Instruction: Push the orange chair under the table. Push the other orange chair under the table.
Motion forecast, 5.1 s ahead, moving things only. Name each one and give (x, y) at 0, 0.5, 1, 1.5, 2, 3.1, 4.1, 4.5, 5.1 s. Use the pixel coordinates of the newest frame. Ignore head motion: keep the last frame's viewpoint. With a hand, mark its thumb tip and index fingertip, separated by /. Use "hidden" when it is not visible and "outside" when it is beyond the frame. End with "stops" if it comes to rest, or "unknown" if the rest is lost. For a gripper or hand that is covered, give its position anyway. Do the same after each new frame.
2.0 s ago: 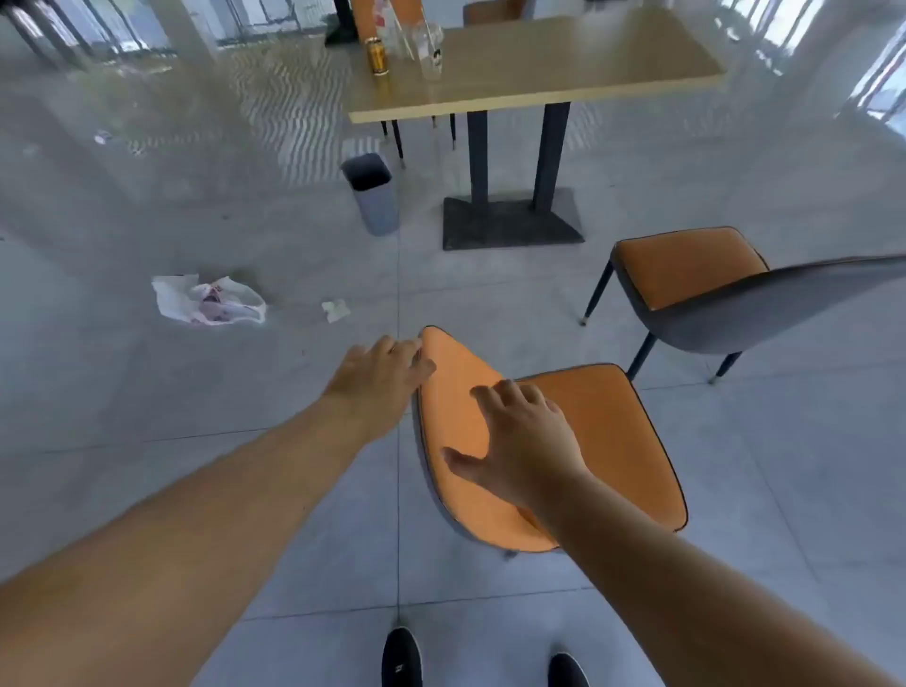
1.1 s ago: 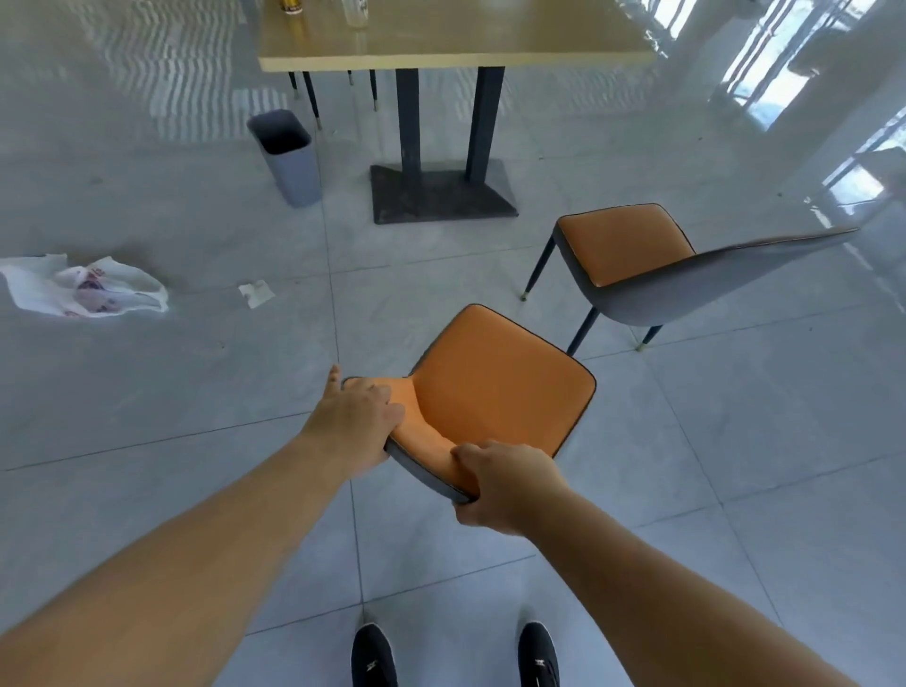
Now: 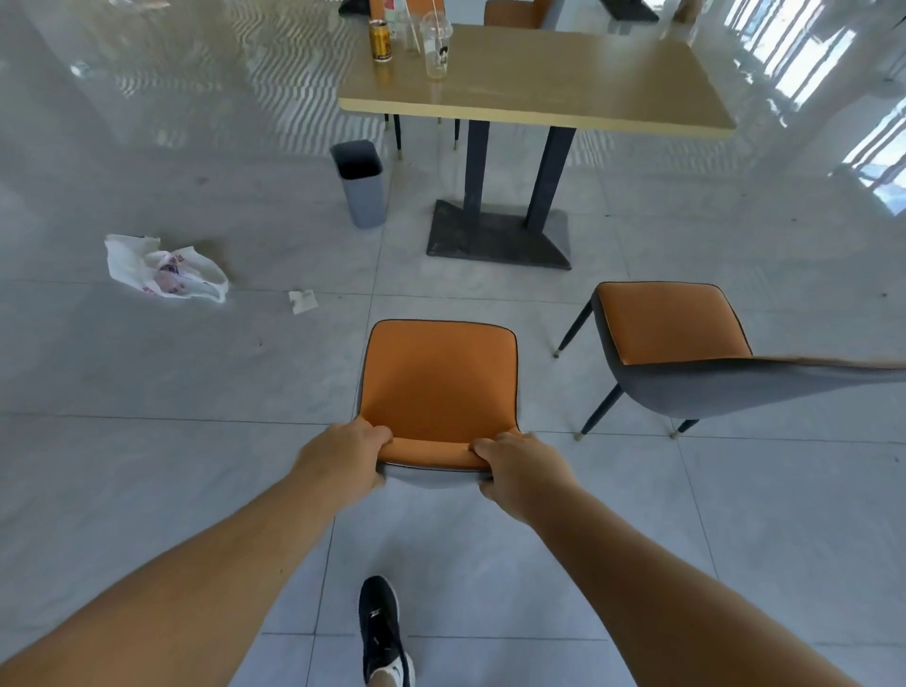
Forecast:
orange chair with grey back: (439, 397) (437, 304) (452, 243) (451, 200) (448, 185) (448, 208) stops
orange chair with grey back: (701, 354) (701, 354) (701, 354) (701, 354) (701, 354) (701, 354) (667, 359) (664, 360) (623, 323)
left hand: (384, 471)/(389, 446) (391, 335)/(393, 318) (417, 246)/(419, 232) (424, 184)/(423, 174) (416, 162)/(415, 151) (871, 284)/(841, 246) (869, 381)/(801, 360) (834, 380)/(810, 364) (728, 307)/(715, 295)
right hand: (473, 473)/(472, 454) (462, 346)/(461, 334) (477, 251)/(476, 245) (479, 187)/(479, 184) (473, 159)/(473, 158) outside (889, 389)/(863, 358) (877, 378)/(852, 362) (771, 313)/(754, 300)

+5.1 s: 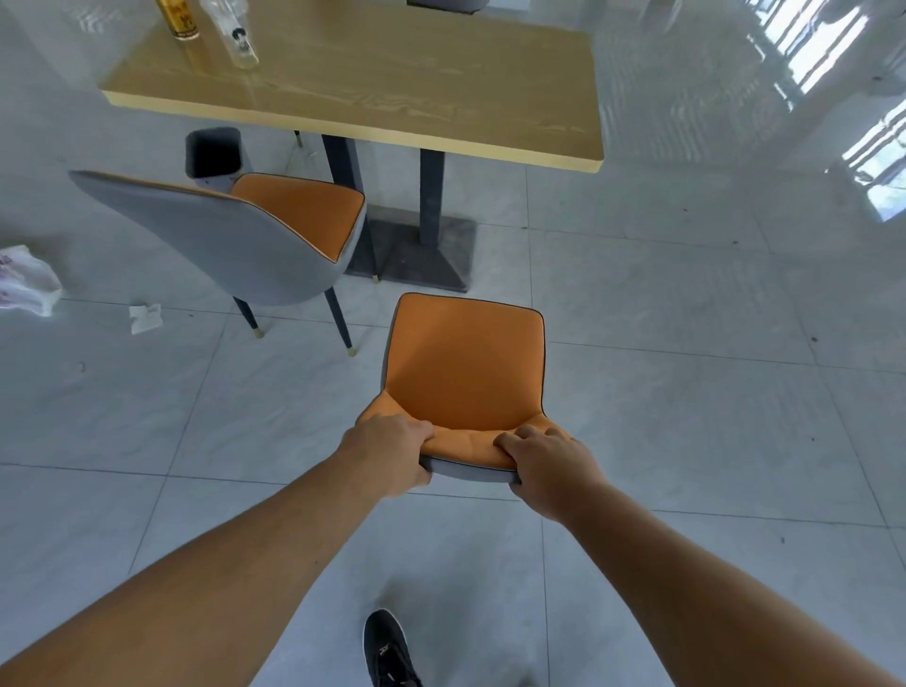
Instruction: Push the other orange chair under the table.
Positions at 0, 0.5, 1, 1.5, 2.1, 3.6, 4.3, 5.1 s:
orange chair with grey back: (255, 234) (255, 234) (255, 234) (251, 220) (245, 213) hidden hidden hidden
orange chair with grey back: (464, 385) (443, 310) (427, 251) (424, 240) (409, 231) hidden hidden hidden
left hand: (438, 463)/(437, 436) (402, 337)/(403, 321) (391, 251)/(396, 237) (239, 210)/(239, 192) (232, 215)/(230, 209) outside outside outside
right hand: (503, 471)/(495, 442) (463, 342)/(461, 325) (448, 255)/(442, 242) (357, 237)/(363, 230) (346, 234)/(345, 239) outside outside outside

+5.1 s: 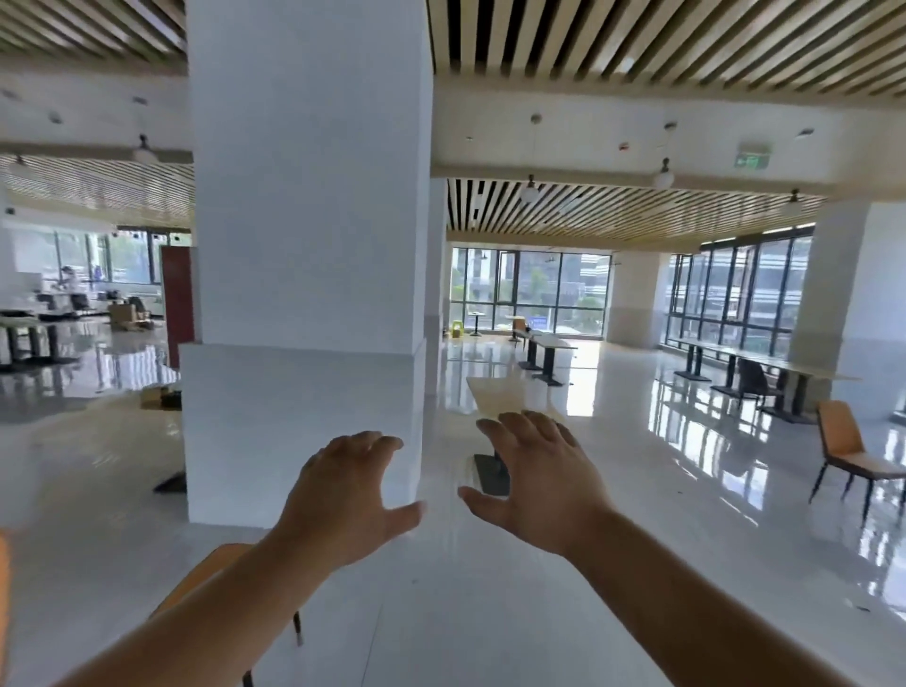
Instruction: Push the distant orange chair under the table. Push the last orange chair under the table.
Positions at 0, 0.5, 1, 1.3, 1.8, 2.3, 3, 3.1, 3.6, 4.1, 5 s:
orange chair with grey back: (212, 574) (212, 574) (212, 574) (212, 574) (212, 574) (251, 580) outside outside outside outside outside
left hand: (432, 504)/(403, 439) (403, 351)/(383, 322) (353, 337)/(331, 318) (307, 378)/(287, 368) (285, 472)/(259, 479) (293, 522)/(287, 522) (273, 579)/(272, 579) (270, 593)/(268, 593) (205, 674)/(203, 672) outside (76, 556)/(39, 582)
right hand: (462, 488)/(481, 423) (417, 340)/(429, 314) (360, 330)/(363, 313) (318, 372)/(316, 360) (287, 461)/(274, 459) (312, 503)/(297, 506) (261, 553)/(249, 559) (251, 568)/(238, 575) (163, 654)/(152, 660) outside (46, 560)/(1, 573)

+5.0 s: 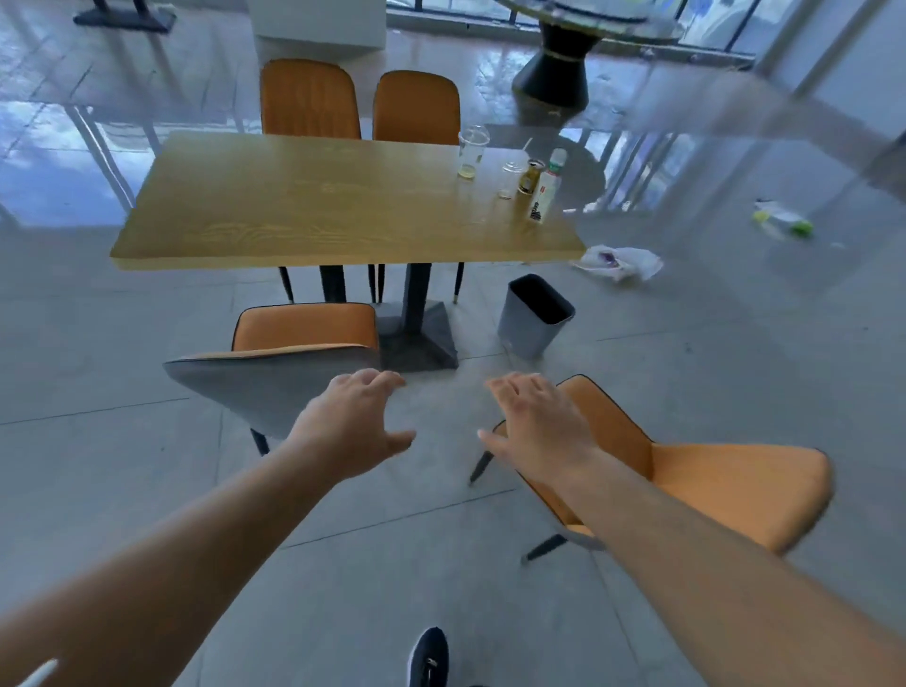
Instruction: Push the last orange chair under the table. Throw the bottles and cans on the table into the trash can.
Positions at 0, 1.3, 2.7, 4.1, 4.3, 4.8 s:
orange chair with grey back: (672, 475) (676, 455) (472, 319) (494, 346) stops
left hand: (420, 432)/(404, 374) (731, 525)/(717, 497) (464, 348)/(475, 331) (676, 156)/(658, 112) (720, 110)/(693, 73) (687, 120)/(658, 93)
right hand: (478, 428)/(492, 382) (769, 495)/(741, 476) (521, 346)/(510, 332) (721, 159)/(731, 124) (782, 112)/(793, 76) (729, 100)/(724, 74)

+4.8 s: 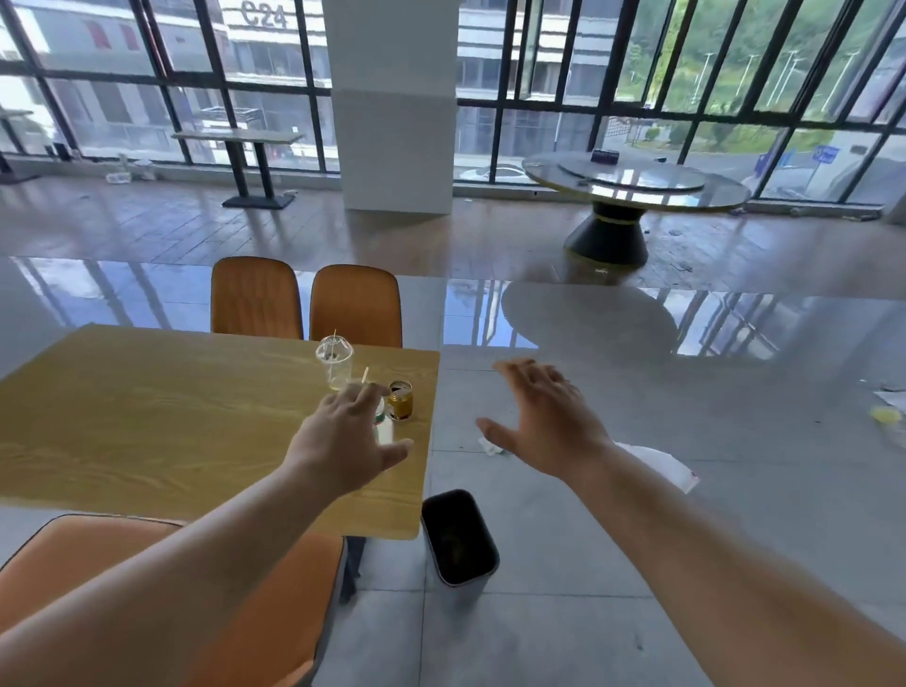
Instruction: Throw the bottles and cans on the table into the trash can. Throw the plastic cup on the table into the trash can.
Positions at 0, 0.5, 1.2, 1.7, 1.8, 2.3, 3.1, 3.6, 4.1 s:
plastic bottle with white cap: (382, 425) (382, 425) (402, 436) (488, 437) (504, 437) (486, 496) (451, 461) (451, 461) hidden
gold drink can: (401, 399) (401, 399) (396, 401) (470, 406) (486, 403) (471, 464) hidden hidden hidden
clear flat-lidded cup with straw: (358, 400) (358, 400) (358, 400) (358, 400) (358, 400) (358, 400) (358, 400) (381, 410) (478, 459)
clear dome-lidded cup with straw: (335, 361) (335, 361) (335, 361) (335, 361) (335, 361) (335, 361) (335, 361) (358, 373) (468, 418)
left hand: (412, 441)/(385, 387) (399, 375)/(363, 352) (409, 424)/(393, 422) (494, 419)/(479, 424) (509, 421)/(497, 426) (492, 488)/(480, 495) (387, 363)/(339, 381) (405, 395)/(361, 409) (503, 440)/(462, 459)
right hand: (480, 418)/(501, 365) (439, 343)/(440, 311) (413, 400)/(387, 378) (487, 399)/(457, 386) (503, 397)/(473, 385) (481, 459)/(456, 453) (367, 349)/(338, 321) (378, 371)/(348, 349) (493, 415)/(457, 398)

